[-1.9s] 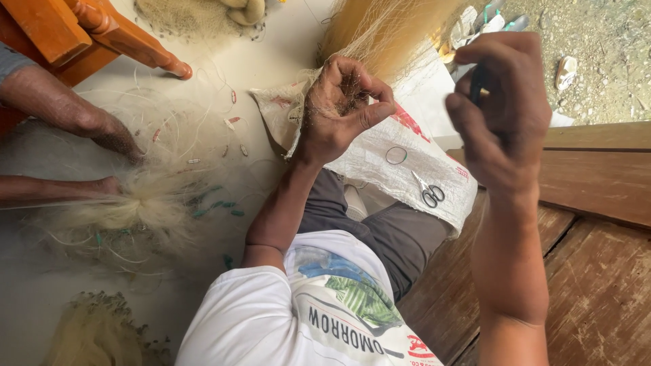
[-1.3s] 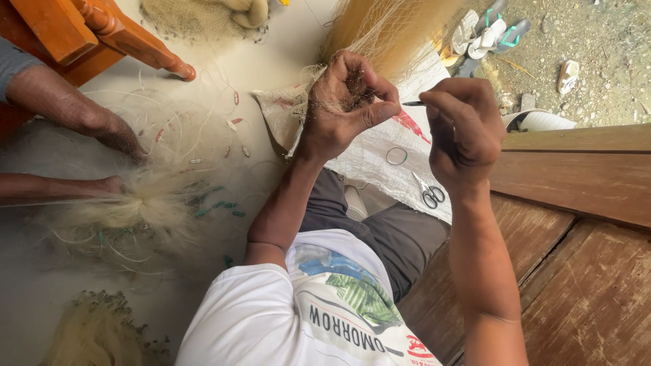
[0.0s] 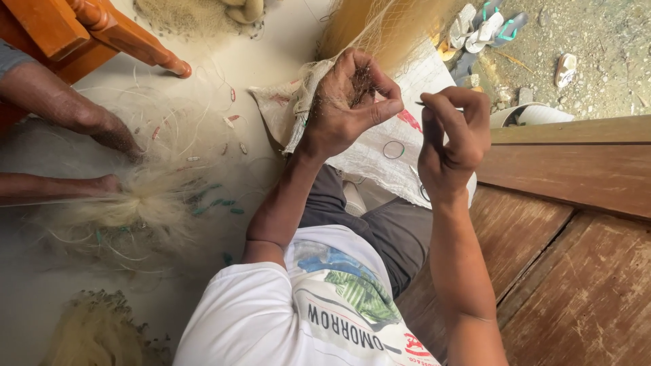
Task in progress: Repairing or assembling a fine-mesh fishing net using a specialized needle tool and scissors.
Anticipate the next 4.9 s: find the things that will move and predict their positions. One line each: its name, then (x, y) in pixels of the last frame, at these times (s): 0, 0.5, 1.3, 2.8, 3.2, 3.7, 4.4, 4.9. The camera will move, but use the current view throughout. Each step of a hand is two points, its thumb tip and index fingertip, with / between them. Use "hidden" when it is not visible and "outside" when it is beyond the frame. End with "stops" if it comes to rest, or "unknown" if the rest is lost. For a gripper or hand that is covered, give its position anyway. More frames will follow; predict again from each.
dark netting needle: (427, 105) (438, 98) (415, 102) (470, 98) (495, 108) (437, 102) (428, 102) (444, 102)
golden fine-mesh fishing net: (376, 37) (375, 38) (367, 40) (371, 39) (371, 40) (370, 41) (368, 50) (365, 53)
left hand: (395, 108)/(379, 84) (394, 107)/(379, 83) (395, 111)/(381, 80) (390, 96)/(376, 69) (371, 81)/(371, 66) (392, 98)/(380, 68) (385, 94)/(387, 90) (387, 105)/(387, 105)
right hand: (429, 112)/(422, 97) (426, 98)/(421, 90) (409, 104)/(420, 93) (484, 112)/(490, 99) (515, 108)/(519, 100) (415, 92)/(414, 85) (409, 92)/(406, 91) (420, 93)/(422, 85)

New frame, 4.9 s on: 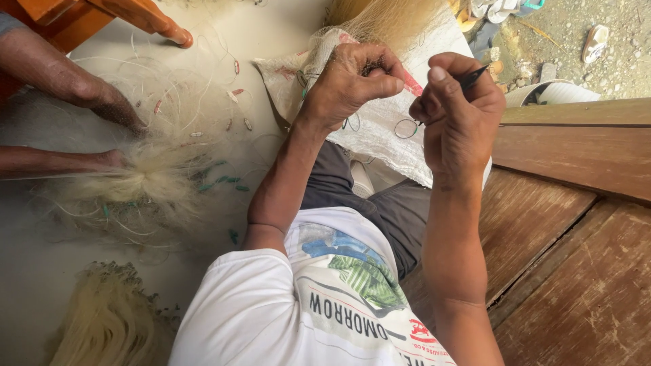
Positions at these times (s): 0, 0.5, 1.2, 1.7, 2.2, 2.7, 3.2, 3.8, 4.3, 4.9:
dark netting needle: (464, 83) (449, 87) (451, 86) (469, 83) (449, 86) (448, 83) (454, 82) (458, 84) (469, 100) (459, 111)
left hand: (400, 87)/(401, 86) (391, 75)/(394, 68) (401, 88)/(404, 85) (393, 83)/(395, 80) (393, 81)/(396, 77) (395, 85)/(397, 82) (393, 85)/(395, 84) (401, 82)/(409, 77) (407, 100)/(409, 94) (401, 109)/(398, 104)
right hand: (437, 73)/(440, 64) (421, 79)/(423, 80) (419, 79)/(423, 70) (445, 75)/(443, 68) (421, 82)/(420, 84) (417, 78)/(416, 66) (425, 75)/(423, 69) (430, 75)/(429, 78) (430, 92)/(438, 82) (411, 92)/(417, 91)

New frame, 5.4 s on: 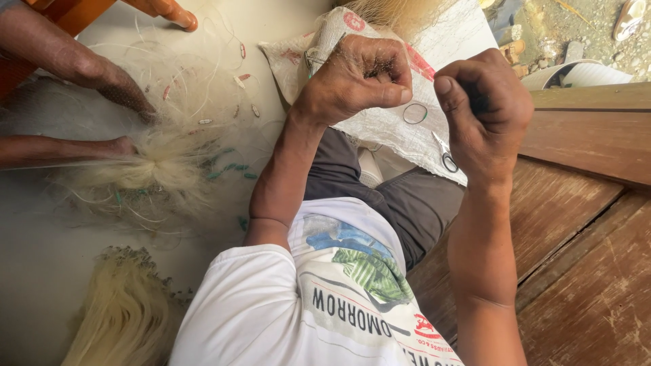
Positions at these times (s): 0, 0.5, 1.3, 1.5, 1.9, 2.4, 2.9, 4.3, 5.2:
dark netting needle: (475, 100) (484, 137) (431, 179) (437, 177) (436, 167) (437, 163) (476, 128) hidden hidden
golden fine-mesh fishing net: (389, 16) (394, 21) (411, 26) (417, 24) (416, 19) (414, 15) (395, 7) (406, 15) (408, 5)
left hand: (405, 99)/(402, 93) (402, 102)/(397, 100) (409, 119)/(409, 117) (414, 109)/(423, 105) (425, 97)/(426, 99) (423, 91)/(422, 93) (388, 50)/(392, 45) (418, 78)/(419, 81) (425, 75)/(425, 79)
right hand: (432, 77)/(437, 82) (451, 111)/(451, 116) (414, 160)/(408, 149) (418, 153)/(414, 142) (415, 145)/(413, 133) (419, 139)/(415, 131) (470, 105)/(469, 84) (473, 52)/(467, 66) (331, 209)/(332, 212)

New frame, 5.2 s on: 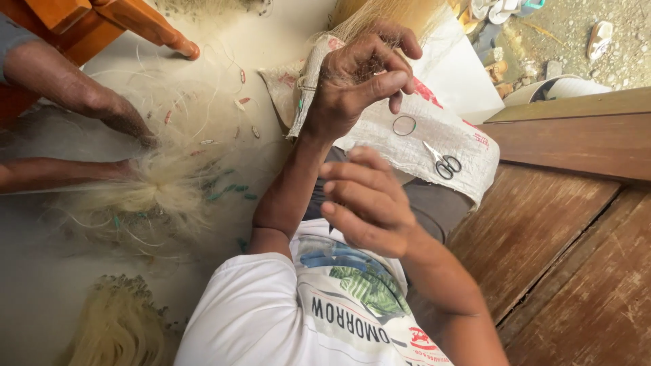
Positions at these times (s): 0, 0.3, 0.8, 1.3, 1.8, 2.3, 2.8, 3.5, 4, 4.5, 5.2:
dark netting needle: hidden (425, 134) (434, 123) (470, 78) (456, 94) (449, 101) (450, 104) (457, 219) (427, 175) (432, 183) (410, 103)
golden fine-mesh fishing net: (381, 20) (386, 13) (389, 15) (386, 11) (390, 14) (391, 17) (396, 15) (408, 14) (412, 11) (412, 5) (421, 10)
left hand: (402, 80)/(402, 83) (395, 87)/(397, 86) (405, 97)/(399, 96) (400, 86)/(393, 91) (389, 80)/(387, 82) (389, 87)/(390, 87) (407, 93)/(402, 92) (418, 105)/(411, 107) (413, 102)/(399, 105) (408, 99)/(402, 96) (409, 99)/(403, 101)
right hand: (324, 207)/(324, 209) (439, 135)/(438, 114) (444, 113)/(436, 90) (456, 66)/(451, 67) (445, 84)/(437, 82) (439, 90)/(431, 85) (443, 100)/(436, 86) (464, 229)/(470, 196) (446, 162)/(442, 134) (455, 177)/(445, 164) (426, 110)/(422, 93)

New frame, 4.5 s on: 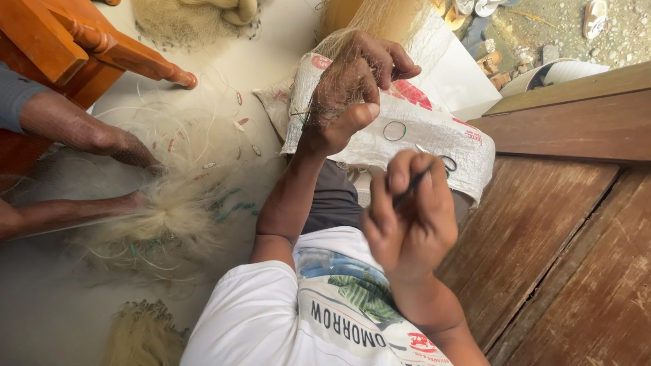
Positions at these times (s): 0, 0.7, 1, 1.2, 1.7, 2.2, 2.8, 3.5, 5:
dark netting needle: (410, 187) (385, 114) (389, 121) (390, 122) (390, 128) (399, 131) (471, 190) (424, 156) (416, 146)
golden fine-mesh fishing net: (366, 26) (375, 30) (374, 31) (374, 32) (372, 34) (367, 35) (362, 34) (388, 35) (367, 36)
left hand: (377, 111)/(371, 109) (377, 111)/(372, 113) (377, 111)/(374, 114) (378, 110)/(376, 118) (378, 114)/(372, 116) (380, 114)/(372, 114) (376, 118)/(370, 115) (383, 120)/(380, 120) (358, 124)/(354, 122)
right hand: (431, 179)/(419, 168) (400, 118)/(395, 102) (407, 117)/(404, 103) (405, 122)/(416, 98) (403, 122)/(417, 96) (413, 128)/(436, 97) (491, 205)/(488, 185) (401, 140)/(398, 133) (404, 150)/(398, 151)

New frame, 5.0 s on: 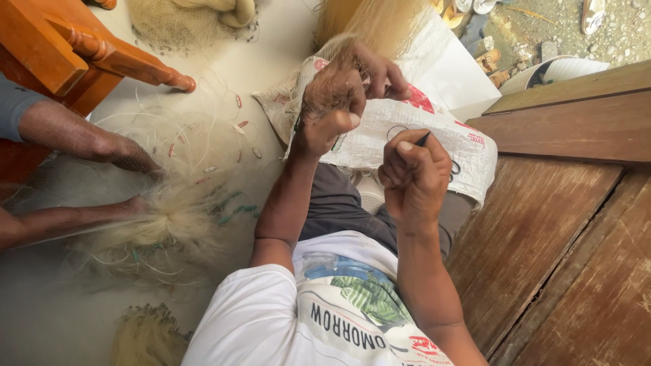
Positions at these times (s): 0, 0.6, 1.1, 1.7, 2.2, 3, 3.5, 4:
dark netting needle: (418, 144) (425, 117) (424, 117) (426, 120) (419, 70) (423, 12) outside hidden
golden fine-mesh fishing net: (368, 33) (379, 29) (373, 21) (374, 18) (367, 15) (352, 21) (323, 92) (331, 95)
left hand: (359, 122)/(355, 120) (372, 61)/(375, 82) (374, 79)/(374, 72) (386, 85)/(383, 83) (382, 82)/(371, 83) (377, 89)/(363, 89) (370, 99)/(368, 67) (386, 107)/(377, 101)
right hand: (406, 147)/(400, 149) (412, 115)/(404, 113) (409, 115)/(403, 112) (396, 115)/(393, 111) (398, 58)/(402, 48) (401, 17)/outside (306, 17)/outside outside

